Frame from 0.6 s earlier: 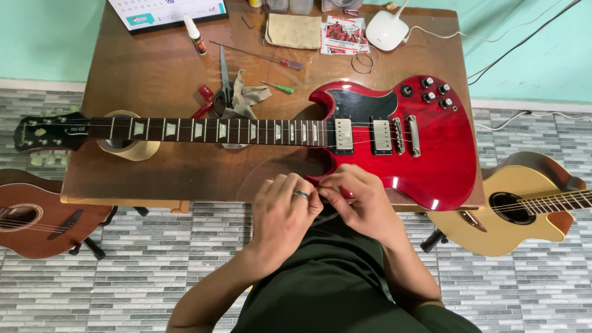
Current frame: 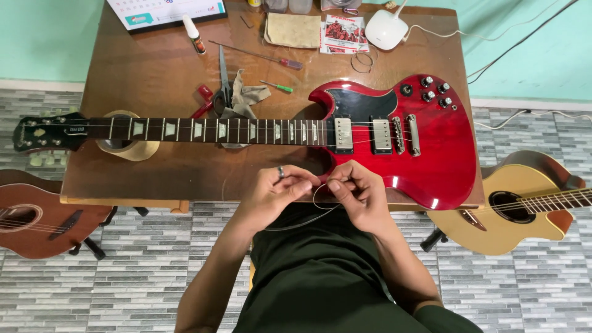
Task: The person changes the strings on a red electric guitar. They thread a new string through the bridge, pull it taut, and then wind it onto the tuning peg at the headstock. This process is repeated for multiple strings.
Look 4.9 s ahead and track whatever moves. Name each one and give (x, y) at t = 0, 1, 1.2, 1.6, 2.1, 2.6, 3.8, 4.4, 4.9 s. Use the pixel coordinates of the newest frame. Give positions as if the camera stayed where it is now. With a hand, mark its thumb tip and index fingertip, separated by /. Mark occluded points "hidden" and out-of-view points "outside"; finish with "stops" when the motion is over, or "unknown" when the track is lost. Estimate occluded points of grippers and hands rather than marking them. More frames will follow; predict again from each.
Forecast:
thin metal guitar string: (326, 195) (324, 196) (322, 195) (325, 201) (323, 199) (323, 188) (329, 180) (322, 186) (325, 191)
left hand: (310, 185)/(315, 180) (307, 185)/(309, 184) (308, 185)/(308, 183) (314, 187)/(326, 193) (323, 208)/(323, 184) (319, 188)/(303, 165) (320, 181)/(321, 175) stops
right hand: (330, 183)/(328, 185) (332, 186)/(332, 187) (324, 187)/(323, 186) (327, 195)/(326, 194) (328, 200)/(324, 202) (324, 188)/(322, 184) (335, 170)/(329, 165) (306, 205)/(329, 148) (314, 198)/(321, 165)

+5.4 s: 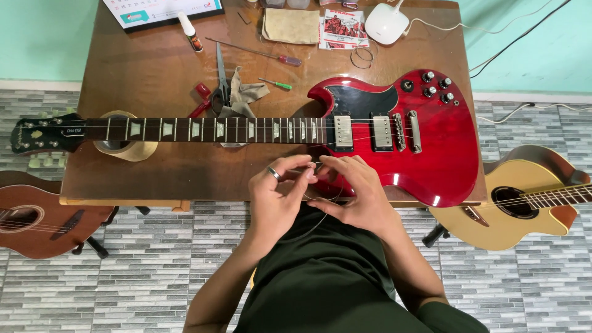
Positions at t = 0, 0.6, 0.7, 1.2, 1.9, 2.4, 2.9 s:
thin metal guitar string: (321, 188) (324, 195) (322, 192) (321, 196) (322, 201) (318, 191) (286, 177)
left hand: (313, 172)/(312, 161) (317, 177)/(323, 176) (317, 175)/(322, 174) (316, 185)/(320, 183) (318, 180)/(327, 187) (296, 166)/(307, 174) (245, 171)/(258, 169)
right hand: (309, 201)/(320, 158) (326, 176)/(322, 175) (327, 175)/(325, 173) (332, 186)/(329, 186) (333, 182)/(327, 182) (333, 175)/(325, 161) (319, 198)/(302, 196)

